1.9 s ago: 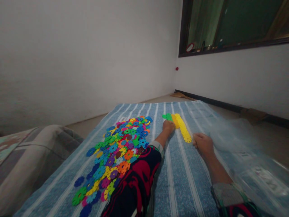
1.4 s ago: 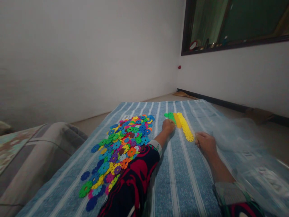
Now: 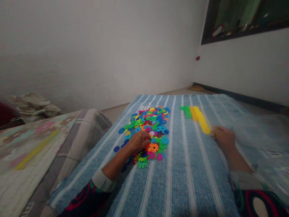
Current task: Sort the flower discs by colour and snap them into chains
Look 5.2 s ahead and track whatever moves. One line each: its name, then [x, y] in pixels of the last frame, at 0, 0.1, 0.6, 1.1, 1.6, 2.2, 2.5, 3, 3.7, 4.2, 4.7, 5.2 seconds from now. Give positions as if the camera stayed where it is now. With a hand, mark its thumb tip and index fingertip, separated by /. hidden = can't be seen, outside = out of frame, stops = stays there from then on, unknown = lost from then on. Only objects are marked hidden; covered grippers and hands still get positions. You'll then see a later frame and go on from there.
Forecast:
yellow flower disc: hidden hidden hidden [136, 146] [137, 145] [158, 132] [194, 130] [206, 129] [207, 131] stops
left hand: [147, 140]/[149, 141] [140, 141]/[142, 144] [138, 150]/[137, 150] [136, 151]/[136, 150] [136, 150]/[135, 147] [156, 132]/[154, 135] [189, 129]/[190, 131] [190, 128]/[190, 129] [131, 140]/[132, 141] [133, 149]/[134, 143] [132, 149]/[133, 144] [134, 145]/[133, 144]
right hand: [213, 129]/[212, 129] [213, 130]/[212, 130] [213, 130]/[212, 131] [214, 130]/[212, 130] [214, 130]/[211, 130] [211, 127]/[210, 127] [206, 126]/[205, 127] [209, 128]/[206, 129] unknown

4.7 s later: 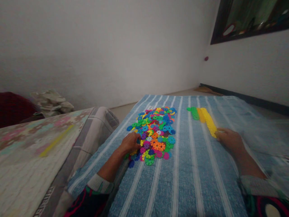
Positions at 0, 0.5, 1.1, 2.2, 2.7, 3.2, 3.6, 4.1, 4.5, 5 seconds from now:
yellow flower disc: [138, 146] [141, 143] [186, 133] [217, 133] [217, 136] [217, 136] [217, 136] hidden hidden hidden
yellow flower disc: hidden hidden hidden hidden [135, 152] [136, 151] [137, 148] [158, 136] [183, 138] [217, 134]
left hand: [139, 146]/[140, 141] [141, 142]/[140, 141] [188, 131]/[185, 131] [166, 138]/[165, 142] [131, 153]/[133, 151] [135, 152]/[133, 155] [134, 148]/[132, 154] [155, 132]/[153, 139] [180, 133]/[181, 139] [163, 140]/[162, 147]

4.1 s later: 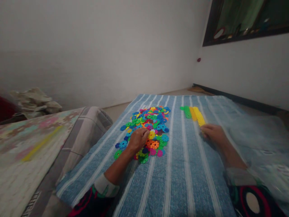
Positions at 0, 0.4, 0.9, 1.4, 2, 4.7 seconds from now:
yellow flower disc: [151, 135] [175, 136] [207, 131] [208, 134] hidden hidden
left hand: [148, 131]/[147, 138] [173, 132]/[174, 138] [157, 138]/[155, 146] [129, 145]/[130, 147] [131, 151]/[130, 152] [190, 117]/[191, 117]
right hand: [200, 128]/[201, 131] [178, 135]/[178, 136] [211, 132]/[211, 135] [211, 134]/[210, 132] [193, 138]/[193, 140] [208, 130]/[206, 134]

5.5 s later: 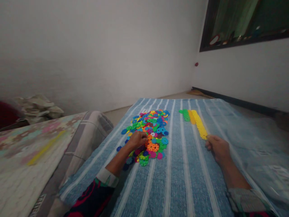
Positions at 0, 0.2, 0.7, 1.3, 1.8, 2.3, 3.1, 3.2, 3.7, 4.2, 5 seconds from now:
golden yellow flower disc: hidden hidden hidden [130, 136] [133, 140] [178, 124] [193, 120] stops
left hand: [145, 140]/[146, 142] [137, 144]/[138, 145] [133, 145]/[135, 144] [139, 143]/[135, 146] [132, 139]/[131, 145] [175, 124]/[175, 129] [191, 120]/[191, 122] [191, 120]/[191, 121] [186, 122]/[187, 123] [132, 137]/[134, 138] [131, 139]/[128, 137]

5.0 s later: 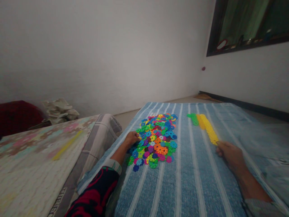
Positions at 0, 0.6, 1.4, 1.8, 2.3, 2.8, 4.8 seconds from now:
golden yellow flower disc: [140, 138] [179, 130] [195, 126] [202, 125] [202, 125] [203, 127] [203, 127]
left hand: [140, 140]/[138, 138] [175, 130]/[177, 130] unknown
right hand: [217, 142]/[217, 145] [216, 139]/[215, 142] [215, 137]/[213, 140] [215, 137]/[212, 140] [214, 137]/[212, 140] [215, 138]/[213, 141] [216, 144]/[217, 145]

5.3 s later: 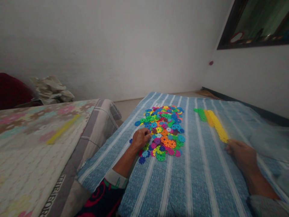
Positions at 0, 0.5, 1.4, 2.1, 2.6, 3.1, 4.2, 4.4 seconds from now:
golden yellow flower disc: [149, 134] [159, 129] [211, 121] [210, 121] [213, 124] stops
golden yellow flower disc: hidden hidden hidden hidden hidden hidden [153, 127] [166, 124]
left hand: [150, 135]/[149, 137] [156, 131]/[156, 133] [206, 121]/[207, 121] [206, 120]/[206, 121] [168, 126]/[169, 129] [151, 134]/[152, 132] [153, 126]/[152, 129] [166, 123]/[165, 125]
right hand: [228, 142]/[228, 143] [228, 139]/[227, 142] [226, 134]/[222, 137] [226, 134]/[222, 136] [227, 137]/[224, 139] [228, 140]/[226, 143] [227, 139]/[224, 141] [227, 137]/[223, 139]

